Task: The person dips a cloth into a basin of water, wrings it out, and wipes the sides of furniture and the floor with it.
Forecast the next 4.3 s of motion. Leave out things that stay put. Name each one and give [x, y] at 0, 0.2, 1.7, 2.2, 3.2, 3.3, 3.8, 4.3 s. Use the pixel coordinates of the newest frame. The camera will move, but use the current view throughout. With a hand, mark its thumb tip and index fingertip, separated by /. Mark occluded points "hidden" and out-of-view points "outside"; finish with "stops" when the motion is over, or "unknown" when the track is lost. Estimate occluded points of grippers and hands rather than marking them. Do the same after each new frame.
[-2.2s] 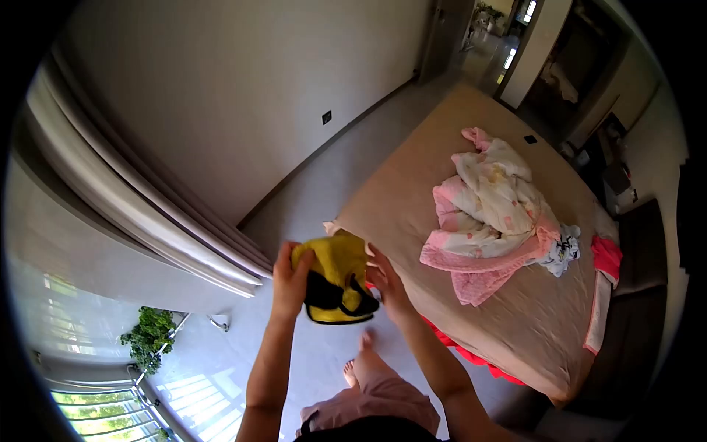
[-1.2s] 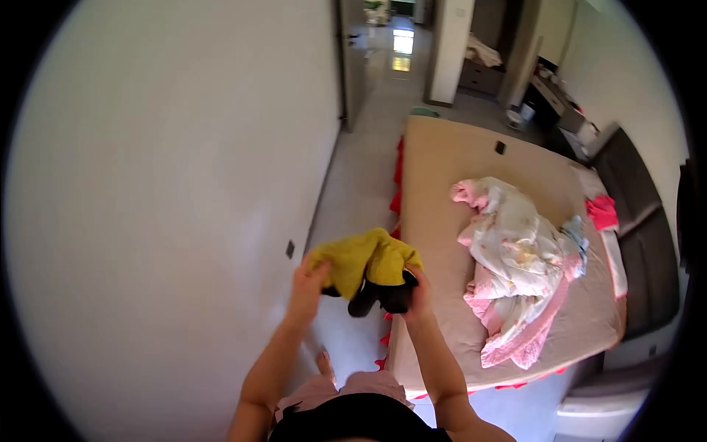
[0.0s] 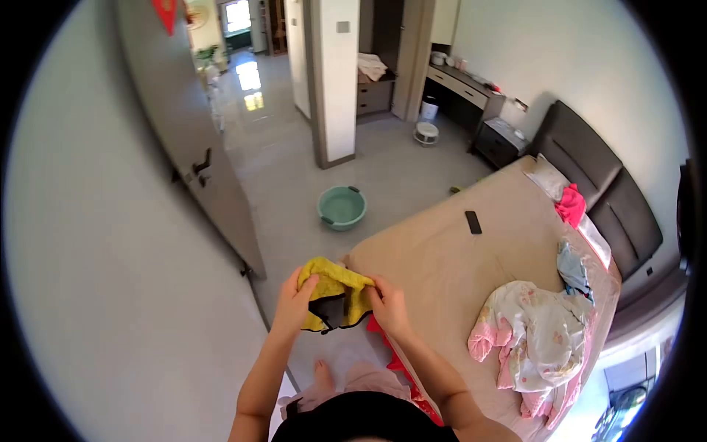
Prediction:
yellow and dark gray cleaning cloth: [333, 293] [350, 220] [497, 101] [509, 95] [537, 116] [541, 118] [548, 122] [545, 134]
left hand: [315, 271]/[319, 267] [332, 196]/[330, 200] [495, 100]/[501, 102] [512, 95]/[518, 99] [542, 112]/[543, 116] [544, 113]/[545, 117] [549, 118]/[550, 123] [530, 146]/[530, 148]
right hand: [370, 281]/[367, 270] [382, 219]/[379, 214] [502, 96]/[500, 98] [514, 92]/[515, 95] [541, 117]/[545, 125] [541, 118]/[544, 125] [550, 121]/[552, 125] [549, 133]/[550, 140]

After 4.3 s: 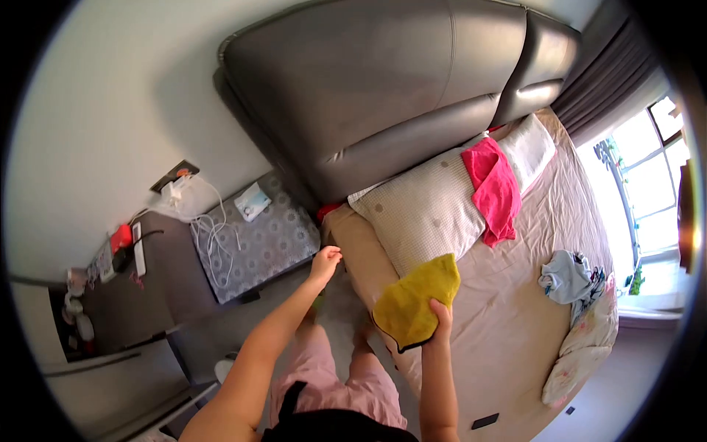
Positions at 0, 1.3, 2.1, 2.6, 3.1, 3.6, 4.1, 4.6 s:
yellow and dark gray cleaning cloth: [416, 301] [370, 373] outside outside outside outside outside outside
red ruffled bed skirt: [328, 210] [328, 210] [328, 210] [328, 210] [328, 210] [453, 429] outside outside
tan bed sheet: [503, 315] [459, 337] [490, 320] [490, 320] [490, 320] [490, 320] outside outside
left hand: [339, 250]/[340, 247] [347, 271]/[333, 255] outside outside outside [458, 441]/[460, 441] outside outside
right hand: [433, 299]/[432, 277] [383, 384]/[390, 371] outside outside outside outside outside outside

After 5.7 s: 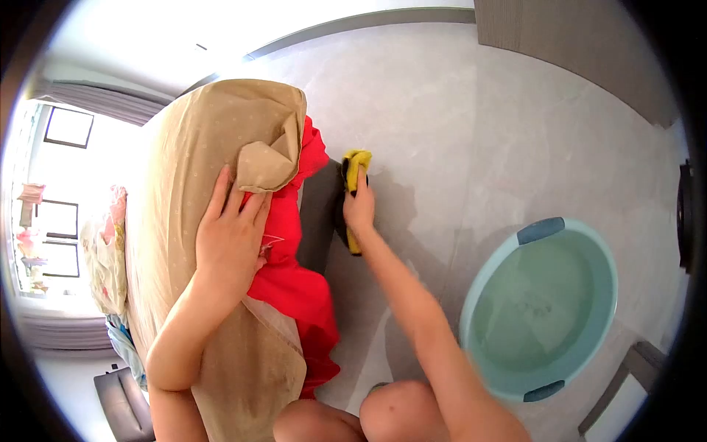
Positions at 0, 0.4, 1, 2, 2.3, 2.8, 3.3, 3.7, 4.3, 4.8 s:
yellow and dark gray cleaning cloth: [352, 193] [338, 214] [320, 281] [304, 364] [306, 400] [295, 386] [304, 383] [301, 438] [296, 423] outside
red ruffled bed skirt: [294, 276] [298, 297] [299, 349] [288, 400] [283, 418] [288, 424] [295, 419] [274, 397] [278, 423] outside
tan bed sheet: [193, 238] [192, 241] [199, 287] [202, 351] [208, 381] [219, 368] [222, 373] [221, 390] [228, 412] [234, 412]
left hand: [258, 250]/[264, 182] [274, 216]/[306, 186] [291, 345]/[269, 338] [272, 420]/[261, 411] [261, 430]/[252, 424] [253, 423]/[246, 416] [283, 422]/[256, 408] [277, 436]/[278, 427] outside outside
right hand: [350, 192]/[360, 164] [337, 237]/[331, 204] [320, 305]/[304, 293] [309, 382]/[295, 374] [317, 398]/[299, 393] [305, 389]/[294, 378] [310, 387]/[298, 376] [303, 431]/[285, 425] [303, 423]/[288, 414] outside

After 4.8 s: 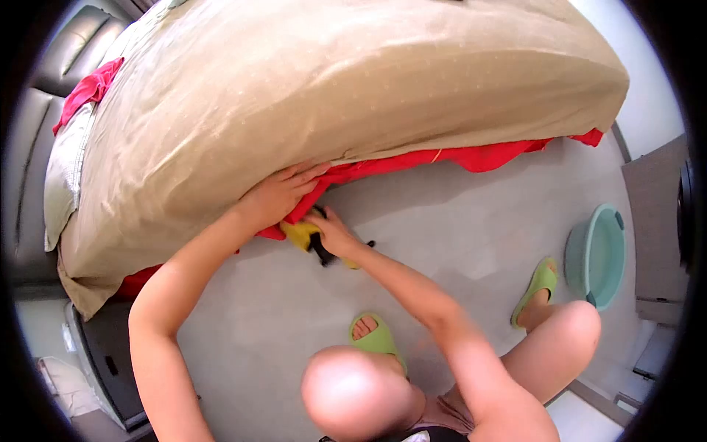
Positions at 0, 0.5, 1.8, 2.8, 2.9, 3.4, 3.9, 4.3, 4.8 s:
yellow and dark gray cleaning cloth: [312, 235] [525, 213] [591, 243] [600, 268] [597, 270] [580, 269] [590, 276] [590, 264] [582, 271]
red ruffled bed skirt: [315, 193] [367, 177] [536, 136] stops
tan bed sheet: [276, 105] [560, 81] stops
left hand: [293, 195]/[310, 177] [323, 217]/[319, 202] [581, 259]/[583, 252] [604, 238]/[599, 237] [601, 250]/[597, 240] [601, 248]/[593, 239] [598, 244]/[597, 248] [606, 236]/[597, 226] [604, 249]/[595, 242]
right hand: [323, 226]/[308, 205] [533, 217]/[521, 184] [583, 279]/[588, 255] [618, 261]/[619, 258] [615, 257]/[616, 252] [589, 267]/[593, 253] [614, 250]/[611, 254] [599, 263]/[602, 262] [592, 255]/[592, 255]

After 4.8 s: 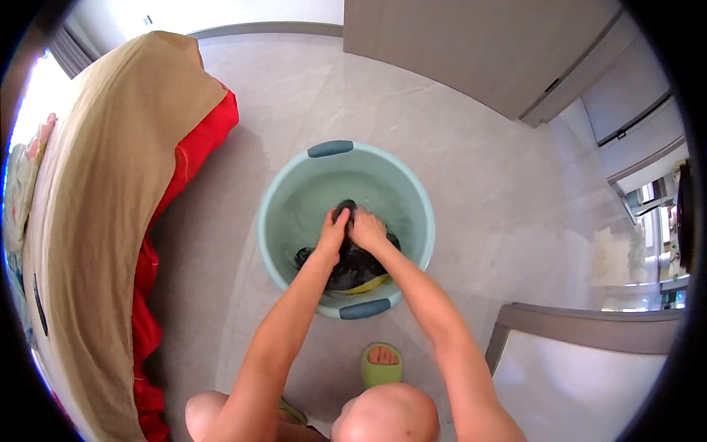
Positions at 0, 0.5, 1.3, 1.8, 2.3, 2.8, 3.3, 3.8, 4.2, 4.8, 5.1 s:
yellow and dark gray cleaning cloth: [351, 257] [350, 244] [347, 257] [360, 194] [350, 225] [332, 202] [339, 241] [347, 234] [348, 240] [342, 232] [329, 237]
left hand: [348, 206]/[340, 202] [327, 200]/[334, 203] [344, 213]/[339, 207] [371, 250]/[365, 206] [341, 209]/[333, 172] [314, 209]/[310, 177] [346, 255]/[333, 189] [345, 251]/[346, 219] [355, 266]/[335, 223] [305, 210]/[346, 206] [320, 197]/[350, 208]
right hand: [351, 219]/[355, 214] [358, 198]/[375, 203] [347, 224]/[345, 206] [384, 141]/[369, 140] [379, 245]/[382, 221] [356, 215]/[370, 185] [356, 240]/[335, 211] [365, 205]/[330, 219] [367, 202]/[352, 204] [345, 219]/[350, 196] [333, 241]/[335, 224]

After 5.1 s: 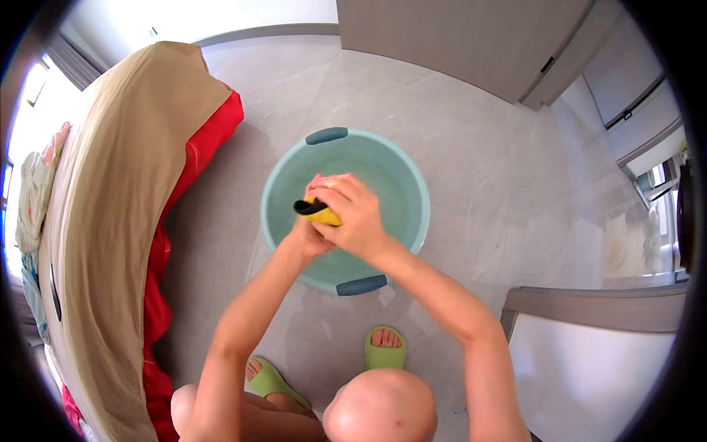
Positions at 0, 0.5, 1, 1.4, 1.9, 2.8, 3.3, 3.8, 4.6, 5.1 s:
yellow and dark gray cleaning cloth: [318, 210] [333, 220] [350, 217] [362, 219] [391, 205] [398, 290] [434, 253] [481, 209] [479, 213] [252, 197]
teal plastic basin: [346, 211] [346, 211] [346, 211] [346, 211] [346, 211] [378, 194] [473, 172] [528, 169] [535, 163] [535, 163]
left hand: [313, 177]/[341, 186] [364, 190]/[362, 206] [377, 215]/[366, 218] [374, 208]/[365, 213] [315, 187]/[313, 182] [319, 215]/[312, 204] [432, 183]/[417, 176] [491, 178]/[475, 165] [432, 212]/[431, 215] [237, 227]/[223, 196]
right hand: [318, 210]/[318, 192] [318, 235]/[314, 229] [328, 250]/[325, 241] [332, 238]/[331, 231] [354, 225]/[354, 220] [410, 270]/[412, 263] [459, 239]/[457, 238] [516, 199]/[511, 202] [513, 201]/[504, 205] [280, 165]/[278, 162]

